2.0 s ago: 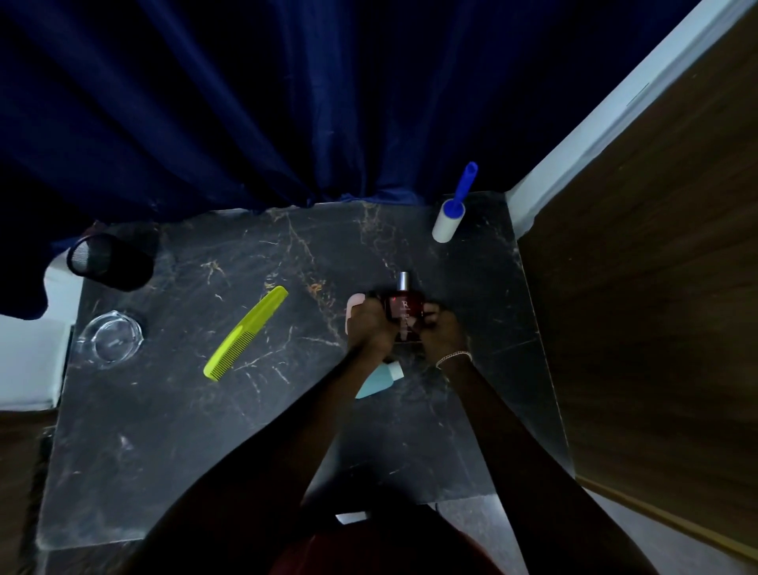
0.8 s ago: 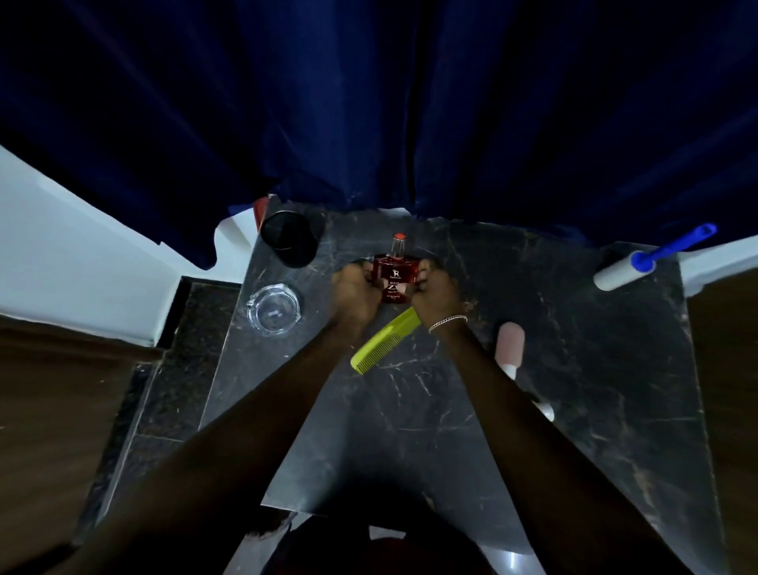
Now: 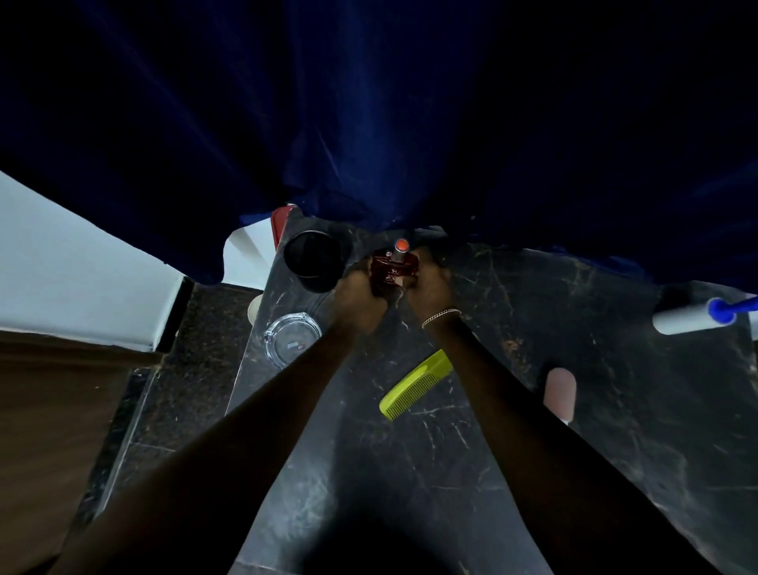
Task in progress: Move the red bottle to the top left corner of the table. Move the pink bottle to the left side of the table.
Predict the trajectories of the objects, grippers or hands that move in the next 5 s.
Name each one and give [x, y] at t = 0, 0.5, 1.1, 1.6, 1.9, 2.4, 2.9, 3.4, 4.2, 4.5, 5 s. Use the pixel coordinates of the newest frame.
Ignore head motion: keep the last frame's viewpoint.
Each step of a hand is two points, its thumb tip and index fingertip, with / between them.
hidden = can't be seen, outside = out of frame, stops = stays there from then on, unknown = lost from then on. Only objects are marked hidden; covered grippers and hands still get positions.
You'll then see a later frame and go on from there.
pink bottle with white cap: [559, 395] [559, 395] [559, 395] [559, 395] [559, 395] [559, 395] [560, 399] [546, 390] [406, 336] [385, 317] [376, 311]
left hand: [382, 298]/[377, 273] [376, 294]/[370, 265] [382, 294]/[372, 266] [387, 343]/[378, 303] [422, 383]/[423, 335] [544, 411]/[533, 367] [560, 409]/[549, 401] [542, 406]/[535, 397] [389, 355]/[387, 341] [369, 341]/[368, 323] [354, 333]/[359, 314]
right hand: [406, 279]/[407, 259] [400, 276]/[398, 251] [397, 281]/[396, 252] [418, 326]/[436, 289] [471, 388]/[491, 346] [588, 422]/[605, 393] [572, 417]/[573, 410] [555, 410]/[555, 399] [415, 357]/[417, 348] [397, 330]/[399, 314] [387, 321]/[390, 309]

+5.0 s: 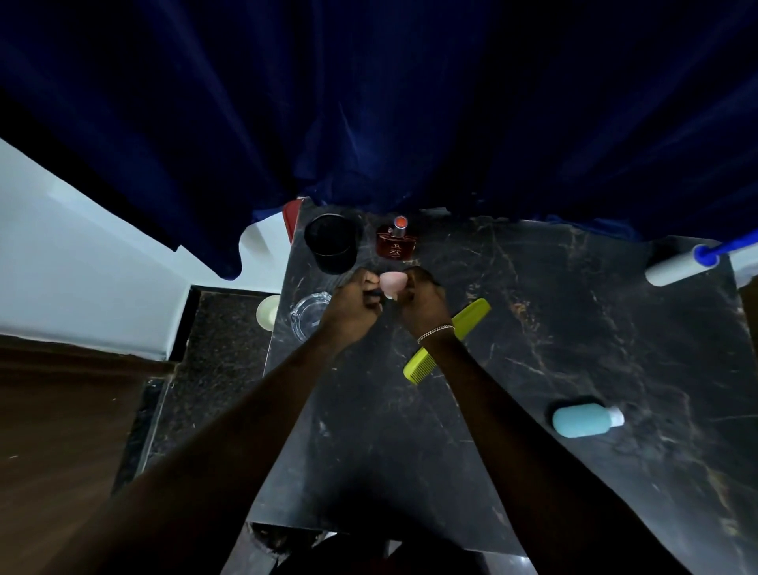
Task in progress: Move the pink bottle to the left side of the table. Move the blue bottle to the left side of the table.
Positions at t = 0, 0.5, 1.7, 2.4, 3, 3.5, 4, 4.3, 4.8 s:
light blue bottle with white cap: [586, 420] [586, 420] [586, 420] [586, 420] [590, 415] [548, 383] [456, 350] [407, 331] [391, 323]
left hand: [375, 305]/[378, 287] [378, 308]/[381, 286] [424, 358]/[413, 312] [580, 424]/[556, 382] [584, 423]/[564, 407] [544, 381]/[534, 369] [457, 362]/[452, 351] [399, 351]/[397, 332] [377, 356]/[375, 321]
right hand: [405, 290]/[405, 281] [408, 296]/[406, 284] [455, 353]/[472, 319] [612, 427]/[629, 403] [615, 425]/[618, 404] [558, 414]/[559, 397] [455, 380]/[465, 366] [413, 356]/[417, 337] [399, 338]/[398, 311]

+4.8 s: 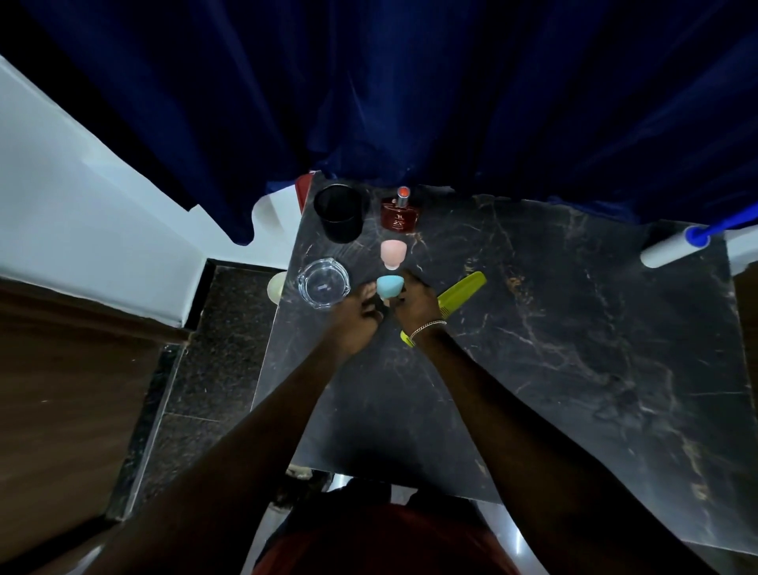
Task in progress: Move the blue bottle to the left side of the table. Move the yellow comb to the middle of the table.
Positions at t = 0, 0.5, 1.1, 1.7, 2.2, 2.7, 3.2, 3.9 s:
yellow comb: [448, 301] [448, 301] [448, 301] [458, 320] [490, 300] [460, 276] [443, 256] [447, 263]
left hand: [375, 315]/[375, 285] [375, 317]/[370, 285] [378, 329]/[371, 325] [426, 337]/[423, 338] [467, 321]/[463, 318] [451, 285]/[457, 278] [452, 267]/[440, 261] [456, 284]/[444, 268]
right hand: [396, 300]/[397, 277] [386, 299]/[392, 273] [421, 303]/[415, 288] [460, 329]/[459, 299] [493, 298]/[500, 291] [469, 270]/[471, 269] [451, 260]/[448, 261] [469, 263]/[464, 259]

